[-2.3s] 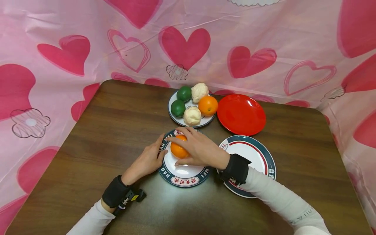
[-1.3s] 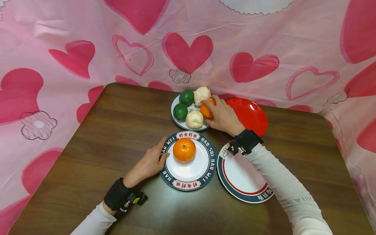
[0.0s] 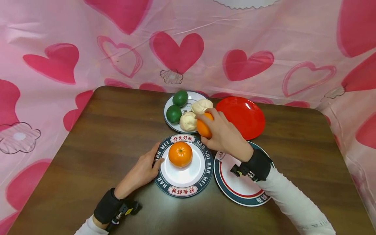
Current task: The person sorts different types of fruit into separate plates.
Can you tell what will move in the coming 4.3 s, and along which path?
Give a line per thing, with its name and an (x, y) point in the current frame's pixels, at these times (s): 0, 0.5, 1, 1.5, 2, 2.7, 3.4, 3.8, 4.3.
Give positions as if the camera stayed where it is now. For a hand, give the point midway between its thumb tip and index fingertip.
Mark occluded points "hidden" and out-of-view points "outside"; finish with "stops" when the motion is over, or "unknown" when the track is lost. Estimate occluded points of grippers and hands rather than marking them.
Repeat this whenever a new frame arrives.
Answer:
orange: (205, 125) (201, 151) (201, 155) (196, 161) (200, 158) (199, 155) stops
left hand: (159, 152) (159, 152) (159, 152) (160, 152) (160, 151) (159, 151) (158, 148) (164, 115) (178, 113)
right hand: (197, 128) (191, 155) (191, 159) (190, 161) (197, 159) (275, 170) (267, 167) stops

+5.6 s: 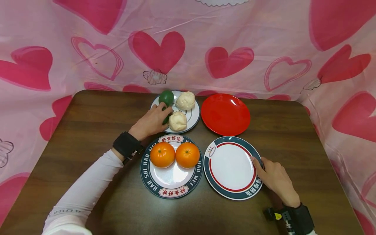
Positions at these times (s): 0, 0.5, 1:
green lime: (165, 116) (166, 113) (194, 118)
left hand: (167, 119) (170, 117) (198, 124)

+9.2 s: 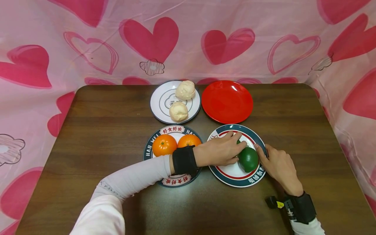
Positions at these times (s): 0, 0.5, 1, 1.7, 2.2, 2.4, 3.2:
green lime: (237, 144) (237, 146) (236, 148) (236, 150) (235, 149) (235, 149) (228, 150)
left hand: (241, 155) (240, 157) (240, 158) (237, 160) (237, 158) (237, 158) (194, 102)
right hand: (258, 153) (258, 153) (257, 152) (263, 117) (252, 102) (249, 101) (246, 103)

